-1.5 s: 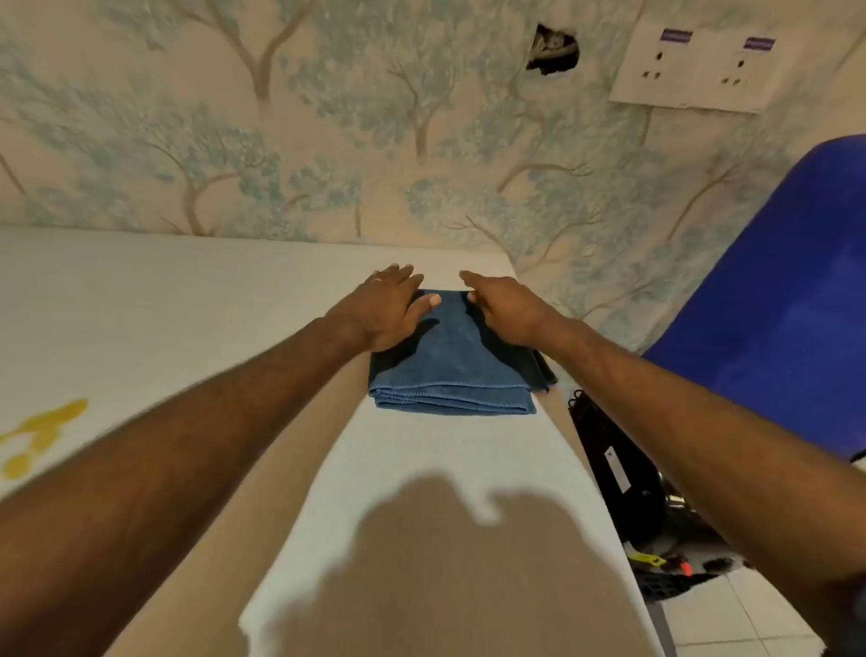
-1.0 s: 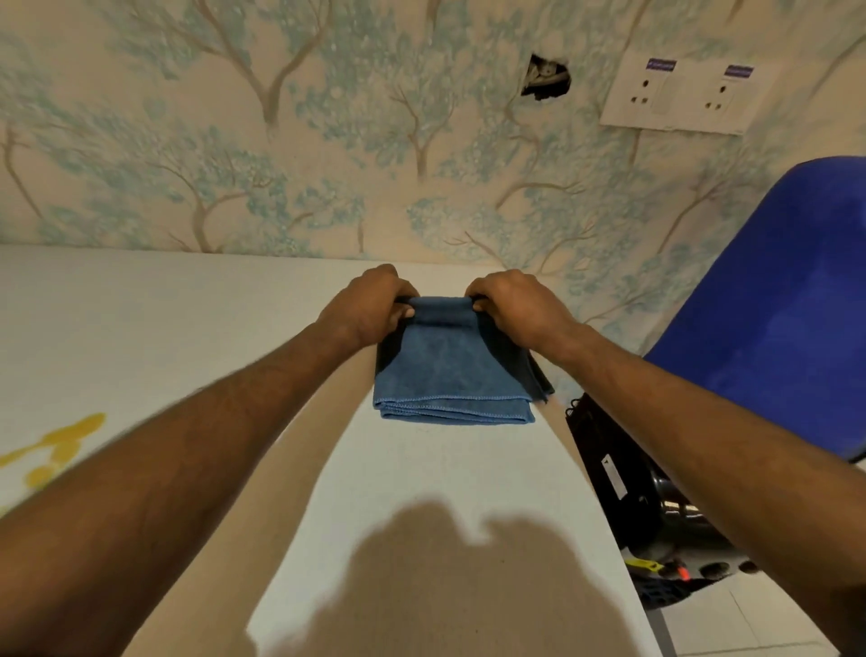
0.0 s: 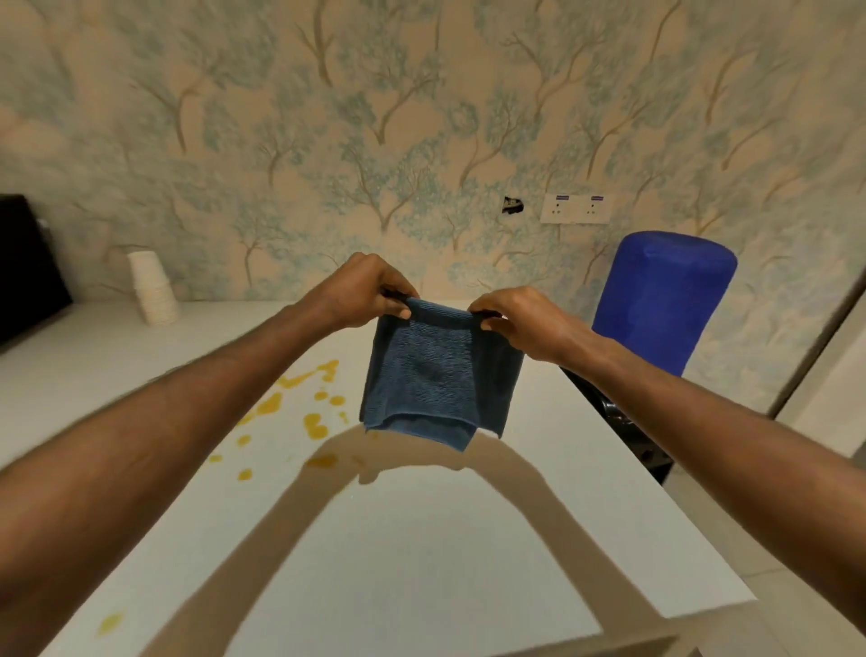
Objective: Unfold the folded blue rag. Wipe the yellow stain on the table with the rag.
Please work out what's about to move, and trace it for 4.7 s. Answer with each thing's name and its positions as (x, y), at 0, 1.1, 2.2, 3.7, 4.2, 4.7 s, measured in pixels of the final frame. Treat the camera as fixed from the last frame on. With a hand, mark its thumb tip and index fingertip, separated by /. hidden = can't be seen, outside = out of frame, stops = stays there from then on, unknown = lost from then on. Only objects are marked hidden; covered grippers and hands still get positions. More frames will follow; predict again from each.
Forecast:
blue rag: (440, 371) (238, 546) (169, 508) hidden hidden (338, 455)
left hand: (399, 316)/(407, 299) (60, 490)/(84, 470) (42, 469)/(71, 443) unknown
right hand: (486, 323)/(471, 311) (189, 515)/(252, 482) (93, 545)/(125, 485) unknown

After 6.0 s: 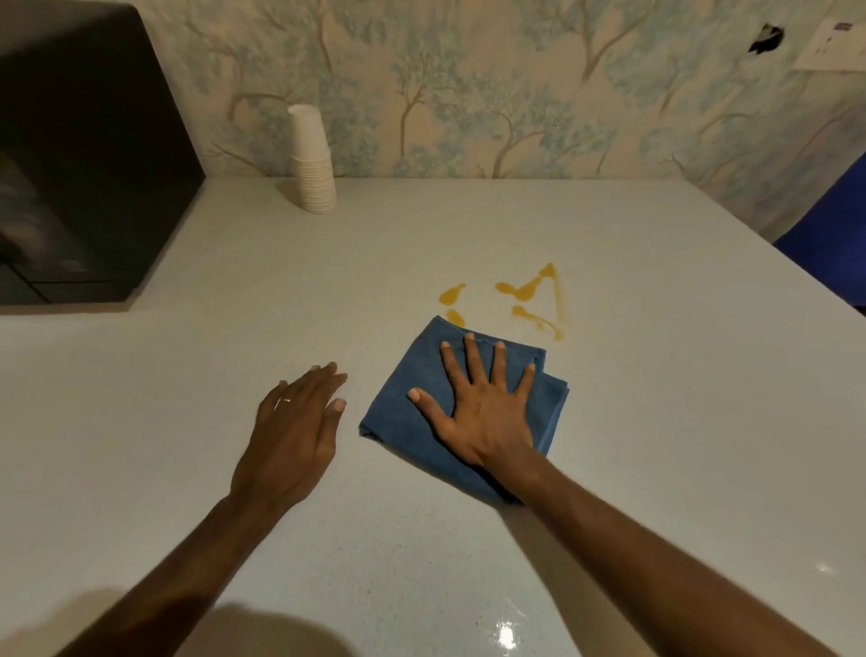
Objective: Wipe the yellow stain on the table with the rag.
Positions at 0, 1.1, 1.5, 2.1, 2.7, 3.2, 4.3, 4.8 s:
blue rag: (467, 406) (519, 424) (589, 296) (469, 352) (622, 341) (510, 282) (404, 380) (438, 258)
left hand: (337, 400)/(337, 369) (361, 379)/(353, 339) (354, 370)/(354, 338) (357, 372)/(354, 340) (358, 373)/(354, 338) (357, 374)/(356, 341) (342, 349)/(330, 306) unknown
right hand: (418, 387)/(442, 337) (493, 412)/(512, 367) (561, 277)/(585, 264) (433, 356)/(454, 316) (592, 322)/(619, 301) (468, 276)/(491, 254) (365, 392)/(373, 337) (421, 255)/(432, 231)

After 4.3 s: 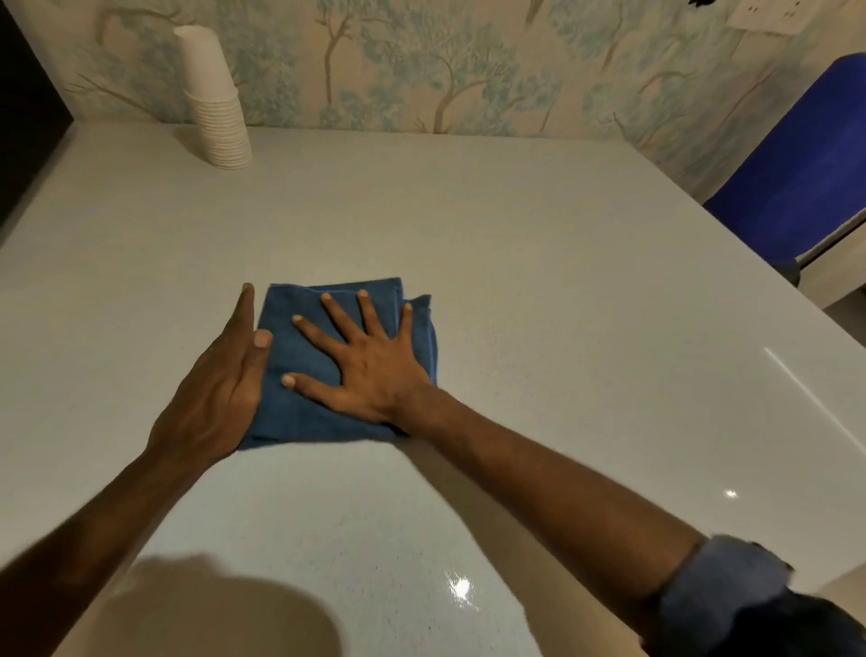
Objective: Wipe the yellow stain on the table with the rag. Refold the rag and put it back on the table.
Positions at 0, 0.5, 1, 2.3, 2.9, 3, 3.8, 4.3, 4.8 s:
blue rag: (341, 363) (377, 223) (532, 250) (568, 451) (615, 436) (644, 410) (806, 193) (709, 177) (642, 201)
right hand: (294, 380)/(303, 316) (356, 219)/(369, 193) (512, 241)/(526, 220) (524, 357)/(496, 340) (659, 332)/(636, 311) (701, 314)/(680, 288) outside/(856, 122) (753, 130)/(733, 123) (662, 166)/(651, 150)

